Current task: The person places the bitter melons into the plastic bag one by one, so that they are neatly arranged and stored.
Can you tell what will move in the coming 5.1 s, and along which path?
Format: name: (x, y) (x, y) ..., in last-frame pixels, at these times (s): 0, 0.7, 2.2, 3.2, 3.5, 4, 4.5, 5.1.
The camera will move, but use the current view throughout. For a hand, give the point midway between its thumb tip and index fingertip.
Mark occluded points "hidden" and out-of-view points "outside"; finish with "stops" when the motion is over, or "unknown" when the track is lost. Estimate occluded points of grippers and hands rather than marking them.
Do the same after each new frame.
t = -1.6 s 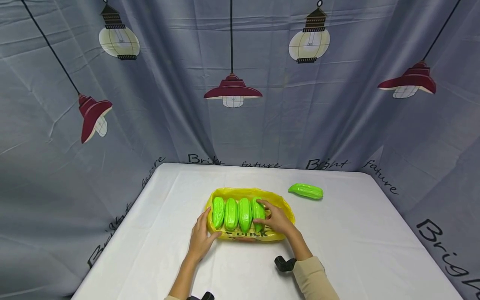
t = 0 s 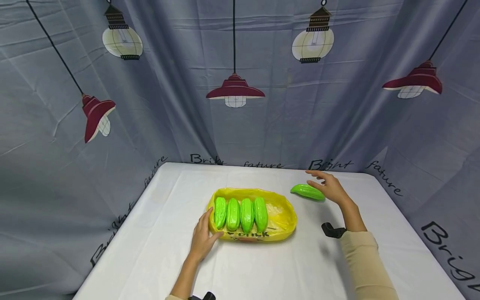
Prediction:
green bitter melon: (308, 193) (306, 191) (314, 204) (300, 198) (288, 201) (278, 210) (276, 213) (274, 214)
right hand: (311, 177) (312, 188) (317, 201) (305, 199) (292, 202) (281, 209) (278, 213) (276, 214)

